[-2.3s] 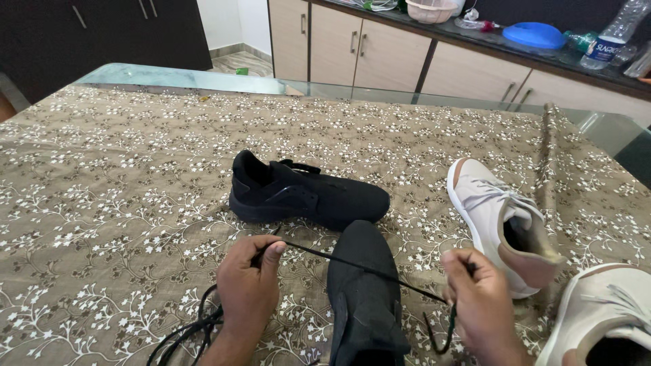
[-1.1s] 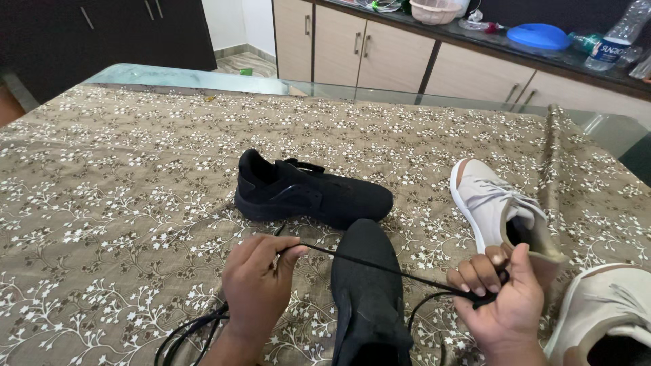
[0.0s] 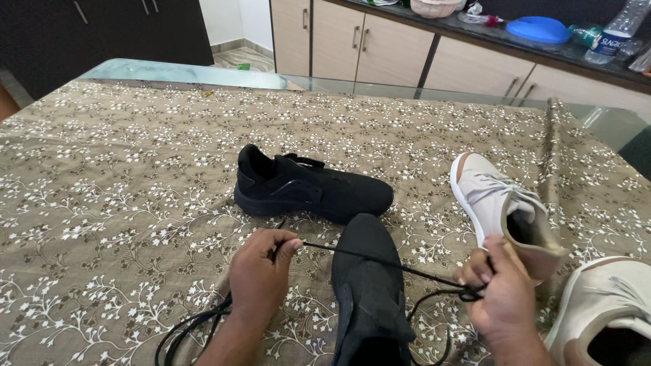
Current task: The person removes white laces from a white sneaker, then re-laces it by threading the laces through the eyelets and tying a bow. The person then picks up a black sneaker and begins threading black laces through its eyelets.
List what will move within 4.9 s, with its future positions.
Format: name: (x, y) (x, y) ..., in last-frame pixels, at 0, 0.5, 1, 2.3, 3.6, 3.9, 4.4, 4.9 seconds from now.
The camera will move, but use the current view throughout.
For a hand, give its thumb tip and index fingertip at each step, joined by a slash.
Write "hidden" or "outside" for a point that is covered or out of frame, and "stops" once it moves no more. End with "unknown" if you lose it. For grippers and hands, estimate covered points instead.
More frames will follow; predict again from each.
black shoelace: (417, 272) (412, 238) (412, 267) (379, 258) (430, 253) (427, 251) stops
left hand: (300, 240)/(290, 238) (286, 230)/(286, 226) (298, 236)/(299, 228) (341, 282)/(344, 273) (334, 297)/(335, 282) (325, 294)/(338, 272) stops
right hand: (492, 235)/(481, 243) (481, 241)/(460, 240) (487, 238)/(483, 250) (390, 270)/(378, 251) (373, 262)/(372, 265) (365, 274)/(356, 267) (362, 279)/(350, 278) (360, 283)/(344, 278)

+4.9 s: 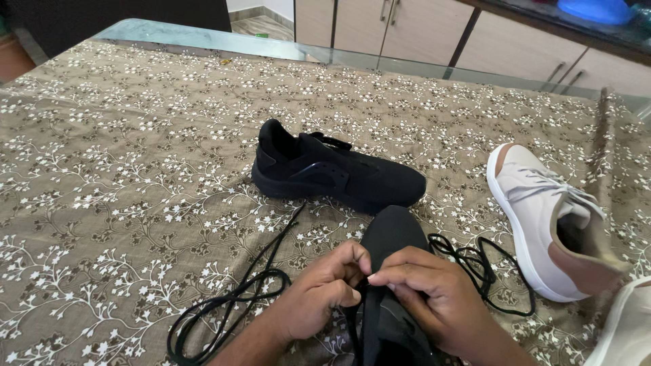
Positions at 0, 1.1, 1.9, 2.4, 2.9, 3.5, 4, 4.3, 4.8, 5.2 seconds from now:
black shoelace: (471, 260) (482, 261) (431, 261) (433, 257) (428, 253) (424, 259) (415, 260) (416, 259) (410, 261) (397, 268)
left hand: (352, 296)/(364, 275) (348, 281)/(351, 262) (341, 243)/(339, 249) (330, 234)/(327, 238) (361, 284)/(343, 293) (275, 202)/(289, 219) (305, 213)/(317, 234) (366, 295)/(345, 294) (313, 224)/(336, 240) (271, 205)/(268, 232)
right hand: (392, 288)/(375, 281) (401, 282)/(403, 268) (447, 267)/(447, 252) (468, 241)/(466, 235) (477, 227)/(478, 224) (483, 228)/(485, 220) (479, 225)/(476, 222) (477, 228)/(474, 224) (465, 232)/(465, 227) (477, 226)/(482, 224)

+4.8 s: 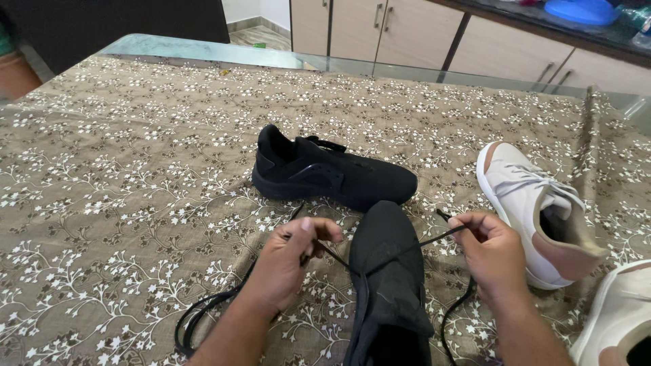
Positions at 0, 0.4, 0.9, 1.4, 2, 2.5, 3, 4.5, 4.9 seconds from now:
black shoelace: (402, 253) (390, 260) (390, 259) (384, 266) (387, 264) (382, 266) (376, 267) (383, 255) (405, 206)
left hand: (308, 219)/(329, 233) (269, 203)/(266, 228) (354, 284)/(340, 279) (240, 200)/(255, 214) (354, 300)/(339, 284) (310, 229)/(303, 242) (259, 208)/(217, 197) (349, 287)/(392, 259) (361, 292)/(385, 255)
right hand: (453, 224)/(453, 220) (464, 218)/(469, 217) (465, 216)/(469, 215) (475, 212)/(476, 207) (533, 204)/(490, 203) (477, 216)/(477, 210) (439, 240)/(443, 220) (424, 256)/(421, 243) (443, 246)/(440, 233)

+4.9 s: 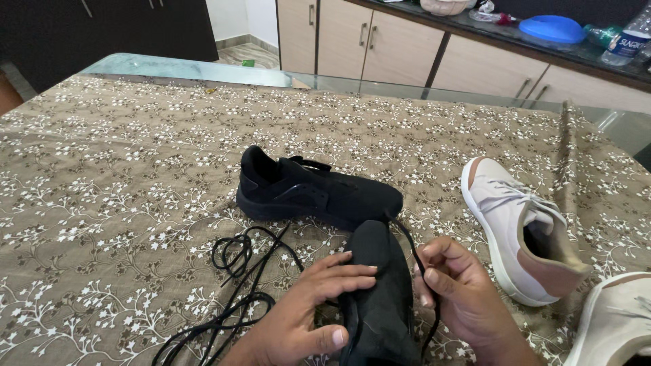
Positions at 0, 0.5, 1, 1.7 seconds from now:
black shoelace: (392, 229) (383, 234) (363, 267) (352, 248)
left hand: (345, 333)/(371, 285) (348, 311)/(350, 288) (309, 259)/(312, 278) (270, 235)/(274, 226)
right hand: (430, 271)/(427, 257) (427, 264)/(424, 252) (443, 256)/(441, 244) (463, 268)/(457, 239)

